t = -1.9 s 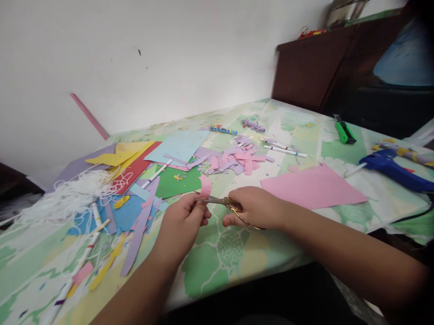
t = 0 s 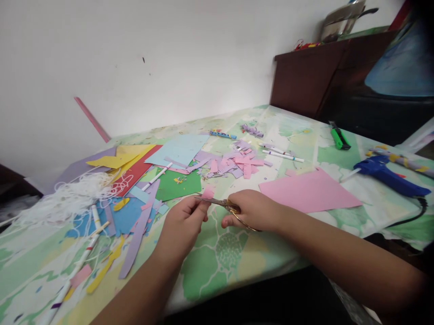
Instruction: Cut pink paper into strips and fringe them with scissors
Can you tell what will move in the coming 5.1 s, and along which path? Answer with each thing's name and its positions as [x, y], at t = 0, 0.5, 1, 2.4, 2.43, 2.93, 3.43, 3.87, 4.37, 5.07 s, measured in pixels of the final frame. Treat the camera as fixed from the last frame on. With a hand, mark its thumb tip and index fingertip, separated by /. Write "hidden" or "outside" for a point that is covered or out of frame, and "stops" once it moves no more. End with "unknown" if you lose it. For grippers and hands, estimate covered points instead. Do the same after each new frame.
gold-handled scissors: [225, 203] [225, 203] [242, 185] [315, 207] [318, 211] [344, 281] [397, 259] outside [395, 259] [338, 198]
narrow pink paper strip: [207, 193] [209, 192] [193, 191] hidden hidden hidden hidden hidden hidden hidden
pink paper sheet: [311, 191] [311, 191] [311, 191] [292, 195] [293, 197] [313, 232] [325, 248] [326, 247] [372, 289] [272, 240]
left hand: [210, 200]/[206, 216] [209, 202]/[209, 213] [192, 196]/[191, 211] [235, 226]/[233, 222] [239, 228]/[236, 221] [304, 261]/[285, 240] outside/[329, 302] [313, 220]/[324, 210] [413, 248]/outside [294, 173]/[295, 173]
right hand: [221, 226]/[236, 215] [222, 227]/[237, 215] [238, 202]/[249, 201] [314, 222]/[324, 215] [316, 227]/[327, 220] [345, 288]/[345, 274] [363, 254]/[373, 257] [409, 273]/[410, 260] [370, 292]/[361, 288] [332, 230]/[346, 227]

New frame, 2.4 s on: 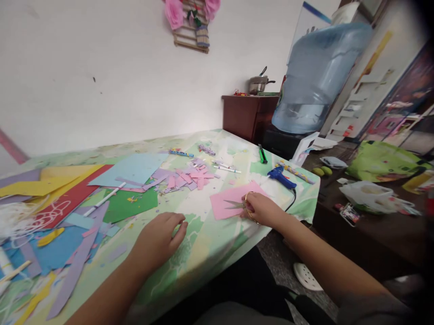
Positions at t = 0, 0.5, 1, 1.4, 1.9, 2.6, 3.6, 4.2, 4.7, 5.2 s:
gold-handled scissors: [243, 205] [252, 245] [279, 225] [286, 211] [261, 219] [236, 192] [225, 183] [223, 187] [229, 185] [233, 178]
pink paper sheet: [233, 200] [241, 220] [248, 229] [246, 227] [253, 238] [206, 227] [211, 219] [209, 220] [211, 216] [206, 198]
left hand: [186, 225]/[186, 223] [230, 238]/[222, 230] [253, 266]/[245, 261] [224, 206]/[235, 201] [239, 204]/[246, 206] [209, 179]/[213, 180] [210, 172]/[212, 174] [209, 174]/[211, 178] [213, 170]/[213, 173] [194, 156]/[190, 154]
right hand: [242, 216]/[248, 210] [253, 250]/[253, 240] [265, 227]/[271, 228] [271, 226]/[275, 221] [250, 239]/[250, 240] [229, 208]/[244, 208] [214, 202]/[230, 198] [211, 205]/[231, 203] [219, 195]/[236, 198] [221, 187]/[227, 189]

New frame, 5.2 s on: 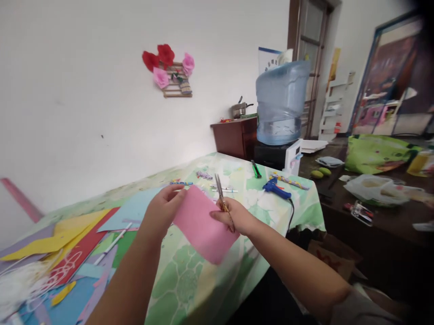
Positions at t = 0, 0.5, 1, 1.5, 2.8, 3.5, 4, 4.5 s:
gold-handled scissors: [222, 200] [219, 208] [230, 195] [271, 209] [279, 283] [280, 288] [294, 284] [275, 252]
pink paper sheet: [204, 224] [193, 227] [202, 220] [227, 217] [238, 247] [236, 247] [232, 247] [237, 240]
left hand: [185, 190]/[183, 187] [183, 212]/[187, 212] [194, 210]/[201, 211] unknown
right hand: [213, 211]/[220, 212] [207, 216]/[211, 218] [219, 201]/[223, 203] [253, 207]/[256, 213] [271, 283]/[283, 312] [273, 287]/[290, 320] [290, 291]/[307, 316] [258, 246]/[254, 237]

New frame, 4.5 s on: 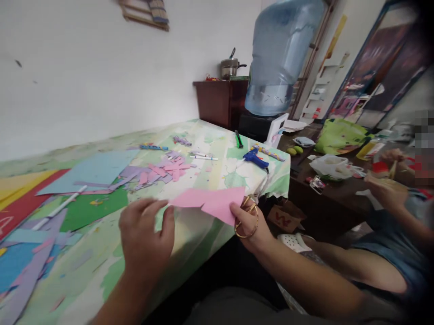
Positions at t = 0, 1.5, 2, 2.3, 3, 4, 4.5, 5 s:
gold-handled scissors: [247, 211] [219, 282] [217, 284] [216, 280] [218, 278] [216, 272] stops
pink paper sheet: [210, 201] [203, 221] [201, 222] [200, 221] [199, 222] [204, 224] [206, 224] [206, 221]
left hand: [177, 214]/[179, 207] [200, 254]/[201, 260] [199, 257]/[200, 262] [199, 255]/[200, 260] [199, 253]/[200, 257] [201, 250]/[205, 264] [204, 254]/[206, 261] [204, 252]/[206, 261]
right hand: [232, 206]/[228, 199] [211, 292]/[223, 307] [209, 293]/[221, 308] [209, 295]/[221, 305] [209, 291]/[220, 301] [211, 280]/[215, 295] [209, 280]/[215, 297] [206, 280]/[215, 294]

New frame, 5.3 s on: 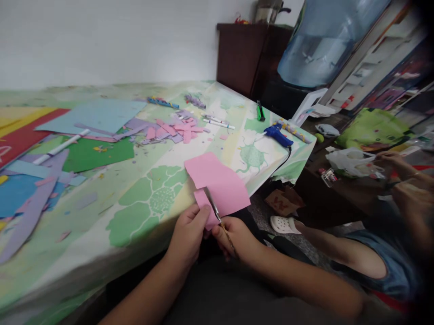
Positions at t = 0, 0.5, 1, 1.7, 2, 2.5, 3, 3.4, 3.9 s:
gold-handled scissors: [218, 218] [227, 125] [156, 129] [146, 146] [150, 149] stops
pink paper sheet: [219, 182] [241, 132] [243, 139] stops
short wide pink paper strip: [205, 207] [151, 155] [116, 140] [111, 148] [117, 153] [115, 147] [119, 155] [122, 149] [120, 152]
left hand: [209, 205]/[211, 216] [156, 150]/[156, 153] [118, 132]/[122, 135] [114, 131]/[125, 140] [123, 139]/[133, 142] [122, 143]/[130, 149] [124, 144]/[132, 146] [126, 142]/[131, 145] [127, 141]/[134, 147]
right hand: [209, 230]/[213, 239] [219, 121]/[219, 143] [134, 147]/[146, 150] [135, 158]/[158, 157] [141, 164]/[161, 161] [140, 167]/[163, 163] stops

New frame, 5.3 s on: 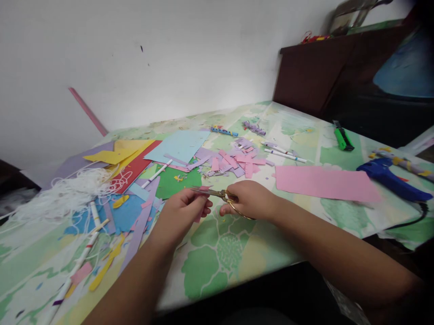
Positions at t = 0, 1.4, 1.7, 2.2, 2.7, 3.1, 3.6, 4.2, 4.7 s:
left hand: [207, 196]/[210, 194] [207, 194]/[211, 201] [206, 194]/[211, 200] [209, 196]/[212, 202] [206, 197]/[211, 199] [209, 198]/[211, 204] stops

